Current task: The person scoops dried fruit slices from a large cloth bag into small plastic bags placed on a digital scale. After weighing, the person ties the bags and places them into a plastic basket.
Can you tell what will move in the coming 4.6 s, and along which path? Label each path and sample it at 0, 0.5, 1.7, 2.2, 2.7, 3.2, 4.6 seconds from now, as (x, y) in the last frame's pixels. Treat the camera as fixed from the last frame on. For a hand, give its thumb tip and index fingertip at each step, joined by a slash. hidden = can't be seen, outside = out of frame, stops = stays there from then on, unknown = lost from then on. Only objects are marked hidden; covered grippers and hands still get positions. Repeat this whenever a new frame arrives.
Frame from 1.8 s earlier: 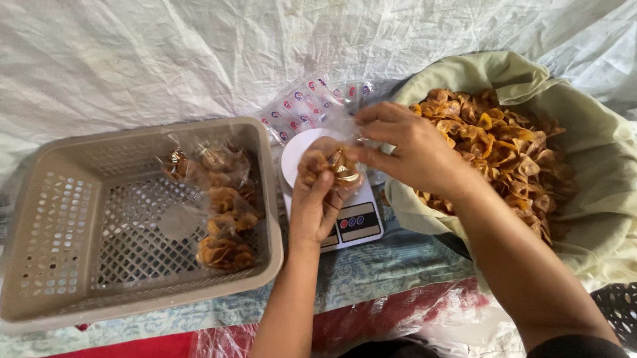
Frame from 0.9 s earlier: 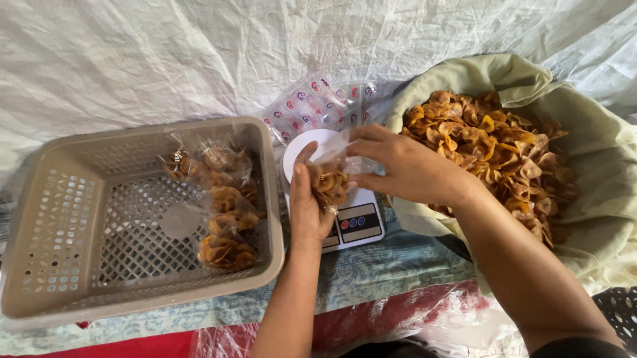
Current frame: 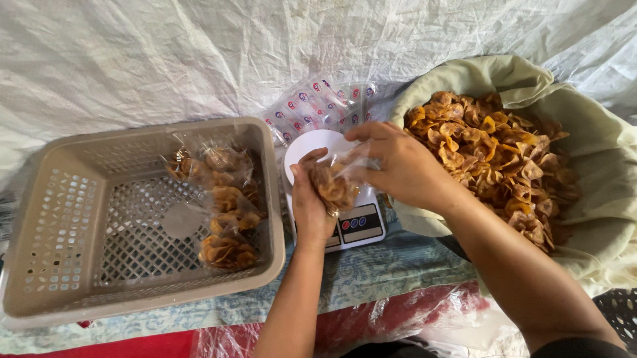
clear bag filled with fruit slices: (335, 182) (337, 181) (328, 162) (332, 170) (332, 178) (331, 183) (328, 183)
left hand: (290, 167)/(323, 151) (294, 165)/(326, 154) (300, 175)/(315, 147) (316, 168)/(321, 147) (305, 166)/(321, 150) (303, 163)/(326, 154) (301, 159)/(316, 151)
right hand: (354, 175)/(346, 158) (353, 167)/(362, 161) (347, 146)/(347, 136) (366, 168)/(358, 135) (361, 176)/(353, 162) (354, 177)/(349, 164) (344, 177)/(332, 150)

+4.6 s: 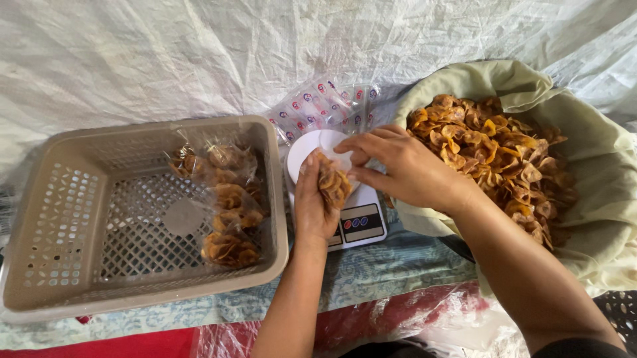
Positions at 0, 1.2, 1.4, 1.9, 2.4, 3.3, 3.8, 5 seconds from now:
clear bag filled with fruit slices: (334, 181) (330, 170) (332, 169) (339, 183) (338, 174) (204, 174) (155, 170) (184, 175)
left hand: (307, 158)/(322, 149) (300, 164)/(299, 148) (298, 164)/(300, 149) (311, 158)/(328, 150) (315, 167)/(301, 148) (223, 199)/(204, 158) (156, 190)/(146, 170) (310, 141)/(269, 96)
right hand: (352, 175)/(340, 148) (350, 147)/(351, 120) (382, 107)/(379, 91) (362, 168)/(358, 158) (359, 164)/(360, 126) (215, 138)/(197, 104) (248, 147)/(237, 124) (335, 107)/(343, 92)

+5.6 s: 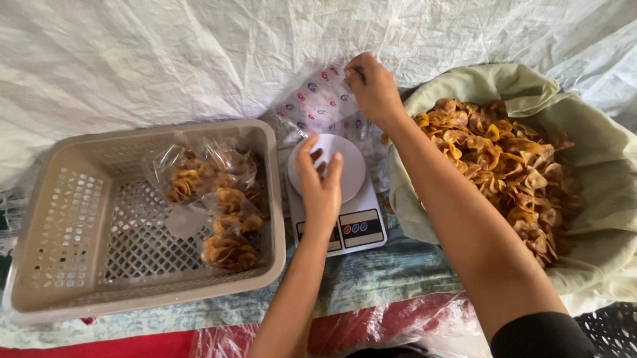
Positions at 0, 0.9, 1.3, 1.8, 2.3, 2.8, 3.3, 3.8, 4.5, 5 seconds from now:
printed pack of plastic bags: (320, 101) (333, 117) (325, 117) (333, 112) (328, 115) (300, 114) (327, 104) (325, 104) (313, 112) (315, 114)
small clear plastic bag: hidden hidden hidden hidden (369, 109) (392, 81) (385, 90) (347, 113) (340, 164) (344, 169)
left hand: (338, 156)/(316, 137) (314, 131)/(313, 131) (316, 132)/(316, 129) (327, 132)/(316, 125) (332, 129)/(328, 126) (303, 130)/(296, 127) (316, 113)/(265, 110) (358, 138)/(333, 113) (327, 147)/(326, 147) (353, 163)/(326, 138)
right hand: (350, 73)/(353, 70) (372, 97)/(365, 94) (362, 118)/(363, 110) (370, 102)/(364, 97) (368, 103)/(376, 98) (422, 63)/(424, 58) (410, 73)/(411, 60) (382, 82)/(372, 84) (342, 103)/(344, 95) (343, 141)/(342, 136)

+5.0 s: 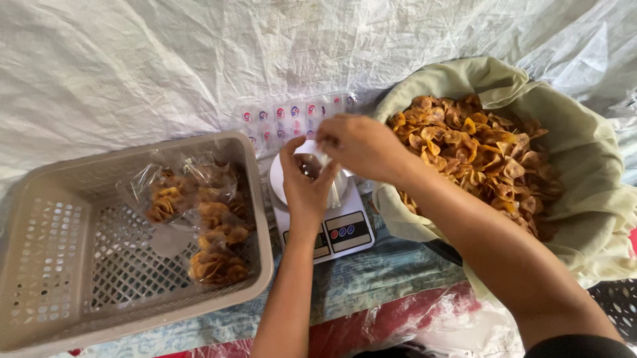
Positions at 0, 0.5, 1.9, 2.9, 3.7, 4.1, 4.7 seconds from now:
small clear plastic bag: (326, 174) (339, 171) (337, 166) (330, 169) (326, 171) stops
left hand: (335, 167)/(307, 144) (323, 159)/(326, 155) (318, 161)/(316, 155) (301, 157)/(295, 151) (322, 170)/(318, 149) (315, 156)/(312, 153) (318, 160)/(315, 156)
right hand: (323, 146)/(322, 141) (347, 131)/(340, 132) (351, 117)/(346, 102) (340, 145)/(338, 135) (341, 161)/(320, 135) (434, 127)/(434, 111) (427, 198)/(419, 128)

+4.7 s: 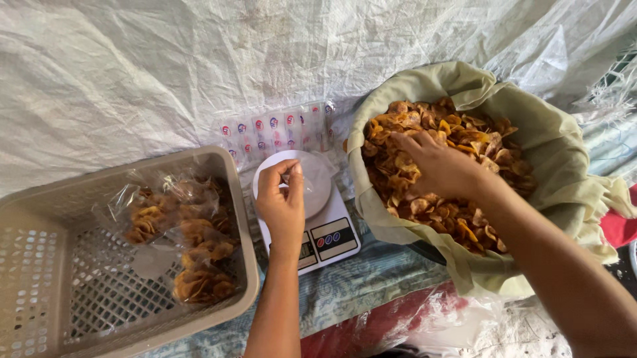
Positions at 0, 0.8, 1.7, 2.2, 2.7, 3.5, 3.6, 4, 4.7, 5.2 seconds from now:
small dried fruit slice: hidden hidden (411, 158) (305, 164) (319, 170) hidden hidden hidden hidden hidden
right hand: (408, 196)/(394, 129) (413, 175)/(412, 160) (400, 167)/(406, 159) (318, 169)/(321, 159) (334, 154)/(330, 145) (418, 140)/(423, 139) (423, 176)/(425, 154) (419, 173)/(415, 161) (429, 157)/(416, 138) (435, 150)/(423, 139)

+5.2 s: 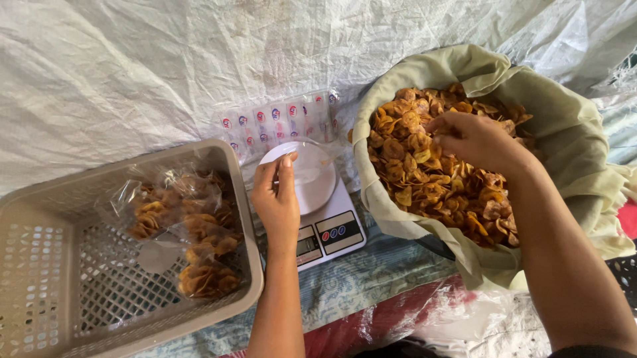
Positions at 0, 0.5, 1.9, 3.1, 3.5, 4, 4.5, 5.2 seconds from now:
small clear plastic bag: (308, 169) (307, 170) (315, 181) (318, 174) (322, 171) (299, 171) (303, 166) (308, 166)
dried fruit slice pieces: hidden hidden (323, 171) (327, 173) (326, 172) (295, 169) (301, 161) (308, 165)
left hand: (286, 160)/(291, 154) (288, 160)/(293, 154) (296, 163)/(301, 161) (296, 163)/(294, 156) (302, 164)/(304, 163) (279, 162)/(282, 160) (287, 162)/(288, 159) (290, 162)/(294, 159)
right hand: (440, 140)/(427, 129) (425, 164)/(426, 150) (300, 161)/(299, 153) (321, 159)/(321, 151) (341, 149)/(334, 144) (423, 153)/(427, 149) (435, 148)/(436, 144) (382, 130)/(369, 121)

